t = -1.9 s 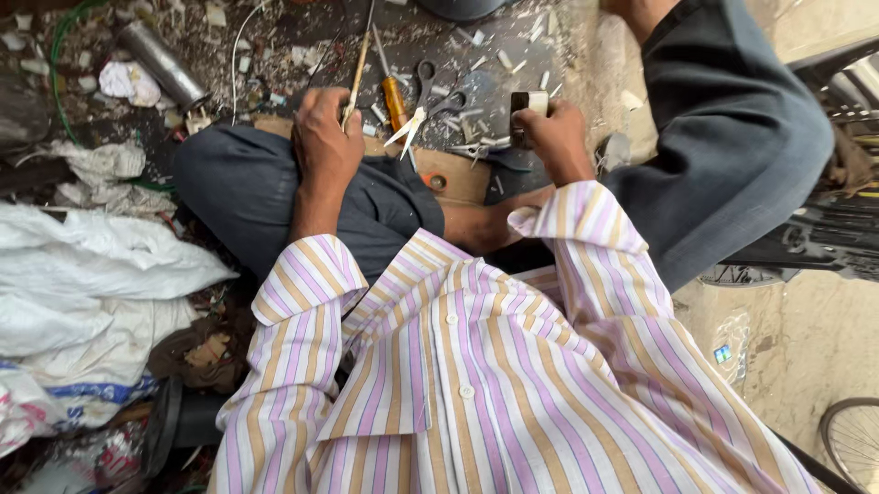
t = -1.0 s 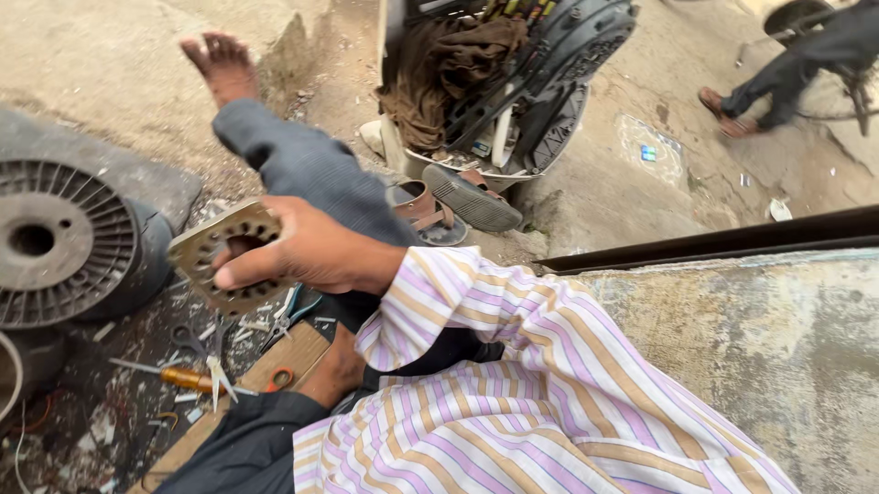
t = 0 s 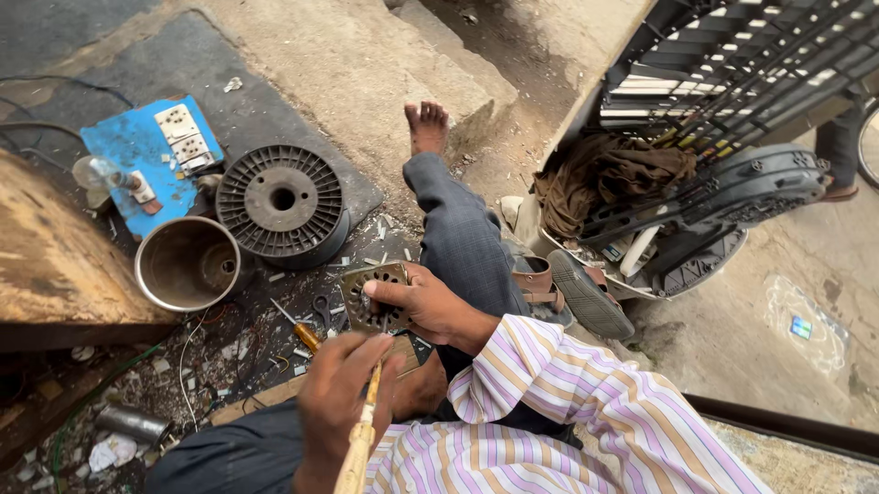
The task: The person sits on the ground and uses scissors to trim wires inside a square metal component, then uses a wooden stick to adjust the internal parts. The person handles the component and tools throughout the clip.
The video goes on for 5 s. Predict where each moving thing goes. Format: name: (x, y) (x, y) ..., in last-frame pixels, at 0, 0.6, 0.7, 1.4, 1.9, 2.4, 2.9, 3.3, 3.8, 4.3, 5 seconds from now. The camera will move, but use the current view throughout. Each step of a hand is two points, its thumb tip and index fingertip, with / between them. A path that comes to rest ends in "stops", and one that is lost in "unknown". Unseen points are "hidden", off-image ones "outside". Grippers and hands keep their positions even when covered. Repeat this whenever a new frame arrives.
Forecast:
square metal motor stator core: (376, 298) (389, 285) (386, 286) (387, 283) (384, 283) (370, 291) (365, 289) (366, 287) (374, 276) (367, 284) (379, 282)
long screwdriver with cream wood-colored handle: (367, 409) (237, 446) (251, 455) (338, 424) (287, 455) (144, 416) (312, 400) (231, 462) (337, 372) (282, 451) (248, 462)
left hand: (398, 366)/(382, 345) (317, 348)/(300, 346) (329, 341)/(308, 346) (378, 314)/(354, 319) (196, 362)/(188, 370) (241, 359)/(274, 347) (355, 311)/(344, 309) (322, 342)/(318, 334) (301, 366)/(304, 359) (343, 327)/(332, 321) (340, 341)/(329, 330)
right hand: (369, 289)/(368, 286) (380, 278)/(366, 275) (376, 283)/(365, 277) (391, 296)/(382, 269) (382, 298)/(370, 272) (377, 263)/(357, 278) (384, 255)/(355, 273) (387, 243)/(356, 264) (388, 251)/(371, 262) (390, 255)/(371, 266) (403, 240)/(382, 268)

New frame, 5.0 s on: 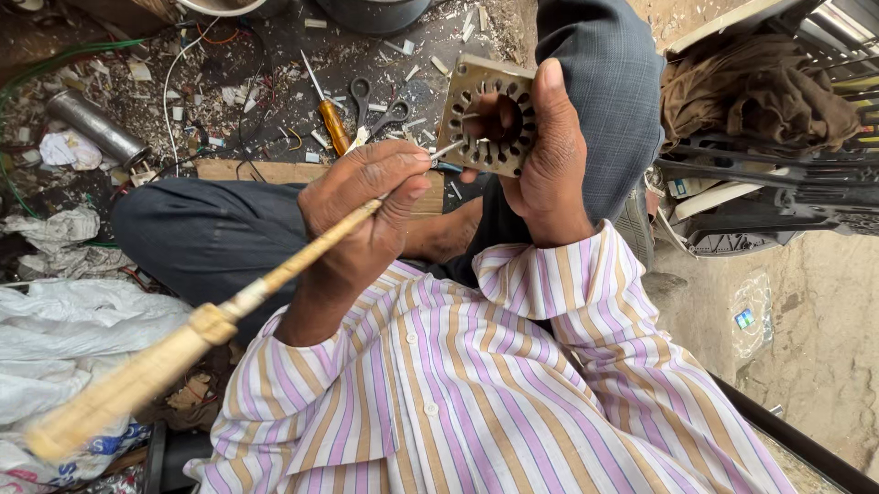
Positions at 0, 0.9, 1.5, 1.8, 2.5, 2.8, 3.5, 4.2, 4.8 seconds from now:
square metal motor stator core: (489, 117) (467, 112) (513, 93) (485, 113) (511, 115) (502, 121) (496, 115) (497, 117) (507, 112)
long screwdriver with cream wood-colored handle: (272, 281) (269, 193) (205, 274) (337, 295) (337, 306) (405, 332) (343, 303) (350, 296) (302, 293)
left hand: (428, 180)/(420, 158) (407, 134)/(417, 129) (373, 171)/(374, 167) (447, 191)/(441, 178) (474, 209)/(459, 191) (488, 207)/(477, 197) (442, 197)/(435, 184) (460, 196)/(454, 183) (439, 195)/(435, 183)
right hand: (562, 74)/(499, 98) (504, 102)/(478, 105) (605, 63)/(524, 94) (562, 90)/(497, 95) (603, 85)/(525, 94) (588, 101)/(524, 82) (577, 89)/(507, 100) (576, 88)/(501, 102) (596, 79)/(528, 97)

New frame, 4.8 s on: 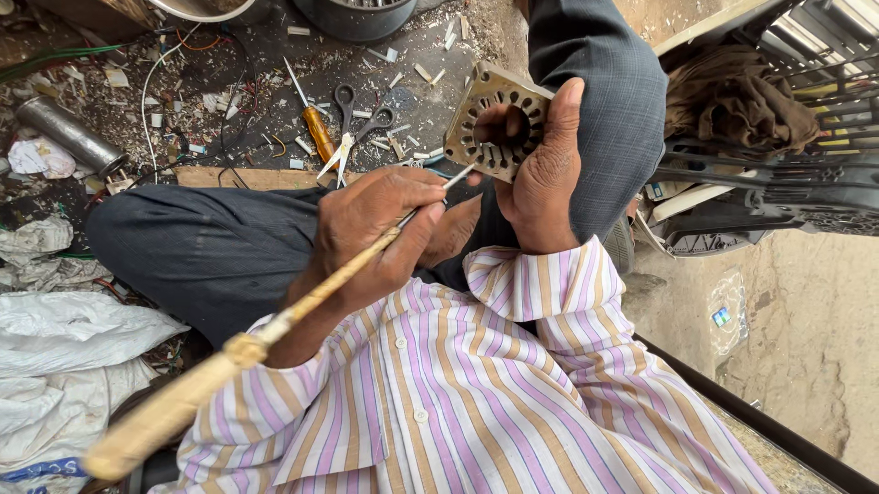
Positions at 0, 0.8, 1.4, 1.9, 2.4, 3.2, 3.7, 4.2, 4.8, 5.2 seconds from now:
square metal motor stator core: (497, 125) (505, 118) (502, 128) (500, 130) (471, 158) (419, 152) (449, 163) (467, 169) (467, 169) (487, 167)
long screwdriver with cream wood-colored handle: (299, 310) (377, 363) (359, 325) (371, 308) (275, 231) (303, 242) (332, 349) (304, 351) (403, 392) (351, 373)
left hand: (434, 209)/(430, 198) (465, 239)/(459, 226) (465, 219)/(458, 217) (465, 208)/(466, 203) (417, 170)/(417, 156) (407, 159)/(386, 116) (430, 239)/(418, 217) (436, 244)/(426, 230) (444, 267)/(445, 249) (456, 254)/(455, 240)
right hand: (583, 94)/(517, 110) (586, 103)/(510, 121) (590, 90)/(522, 128) (584, 95)/(516, 135) (547, 113)/(488, 155) (456, 166)/(434, 148) (508, 142)/(429, 96) (524, 158)/(457, 99) (506, 175)/(463, 123) (538, 168)/(493, 119)

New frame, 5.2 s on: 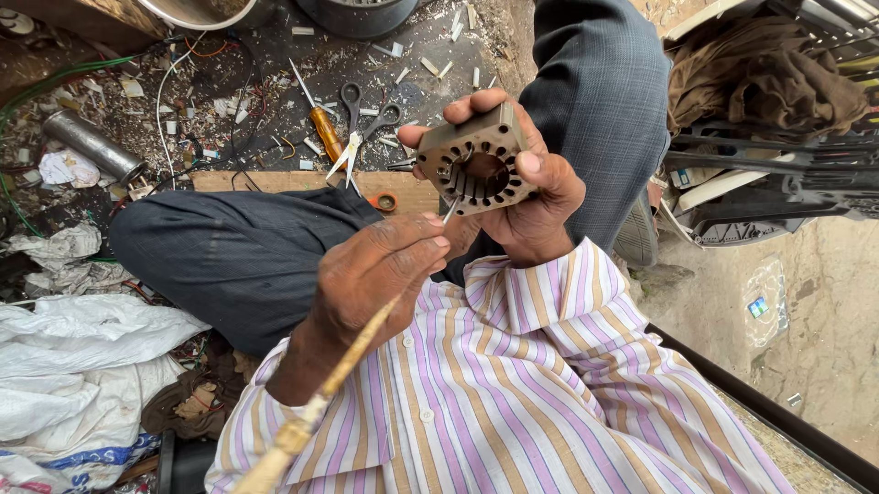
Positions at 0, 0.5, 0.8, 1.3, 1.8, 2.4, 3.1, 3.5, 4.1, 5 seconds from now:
square metal motor stator core: (475, 162) (459, 159) (486, 150) (484, 160) (475, 169) (490, 142) (479, 146) (465, 156) (477, 149) (482, 168)
long screwdriver with cream wood-colored handle: (341, 370) (339, 298) (293, 268) (346, 353) (334, 312) (425, 336) (418, 281) (393, 328) (285, 345) (262, 289)
left hand: (447, 252)/(445, 237) (419, 216)/(418, 205) (375, 202)/(380, 191) (452, 238)/(441, 221) (451, 226)/(439, 215) (459, 223)/(456, 208) (460, 212)/(454, 195) (442, 221)/(435, 203) (362, 200)/(348, 188) (427, 228)/(417, 217)
right hand: (527, 162)/(479, 112) (482, 167)/(457, 108) (531, 144)/(491, 100) (535, 152)/(490, 106) (513, 178)/(473, 125) (520, 132)/(492, 83) (506, 135)/(482, 88) (497, 135)/(464, 88) (520, 131)/(483, 83) (534, 155)/(484, 109)

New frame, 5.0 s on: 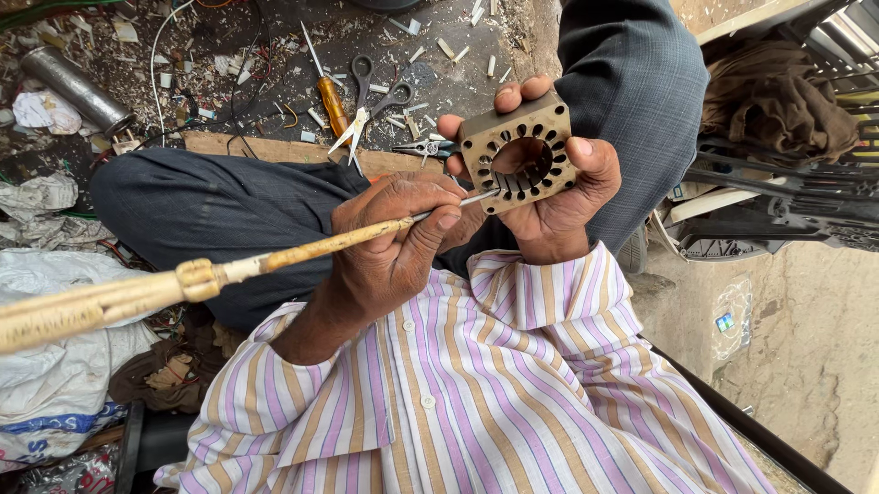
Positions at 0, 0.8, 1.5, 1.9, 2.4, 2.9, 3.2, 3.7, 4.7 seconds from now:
square metal motor stator core: (519, 154) (490, 146) (505, 157) (500, 152) (502, 156) (461, 167) (422, 150) (429, 155) (476, 120)
long screwdriver with cream wood-colored handle: (282, 258) (432, 306) (297, 332) (425, 354) (211, 171) (385, 56) (306, 50) (288, 52) (269, 297)
left hand: (459, 210)/(449, 198) (470, 207)/(475, 186) (447, 241)/(433, 222) (476, 232)/(471, 214) (383, 195)/(372, 200) (436, 168)/(412, 185) (407, 168)/(366, 186) (398, 179)/(345, 202) (417, 195)/(409, 175)
right hand: (575, 146)/(532, 92) (530, 142)/(495, 87) (562, 146)/(520, 104) (547, 141)/(510, 96) (547, 153)/(504, 107) (492, 176)/(456, 115) (427, 187)/(428, 131) (433, 202)/(435, 145) (460, 169)/(485, 128)

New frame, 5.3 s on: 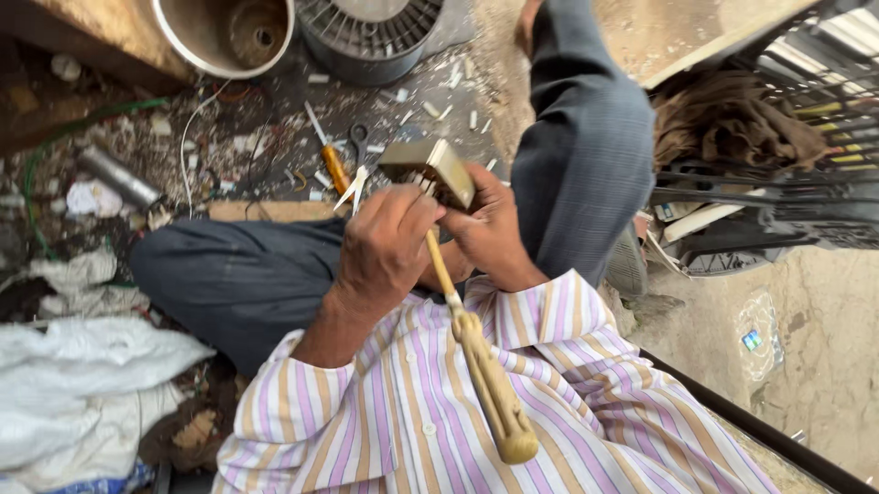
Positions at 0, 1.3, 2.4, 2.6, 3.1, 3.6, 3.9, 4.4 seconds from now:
square metal motor stator core: (429, 173) (472, 186) (477, 187) (476, 175) (472, 169) (466, 175) (456, 174) (455, 181)
long screwdriver with cream wood-colored handle: (449, 291) (428, 260) (404, 231) (330, 199) (354, 212) (194, 201) (210, 265) (259, 258)
left hand: (431, 217)/(428, 207) (369, 278)/(365, 276) (356, 267)/(352, 255) (336, 259)/(334, 248) (325, 254)/(322, 238) (308, 229)/(323, 221) (383, 202)/(379, 188) (425, 192)/(412, 176)
right hand: (432, 210)/(436, 172) (463, 211)/(470, 185) (516, 177)/(487, 187) (521, 173)/(482, 175) (512, 168)/(485, 181) (490, 183)/(471, 172) (461, 192)/(461, 176) (458, 206)/(458, 170)

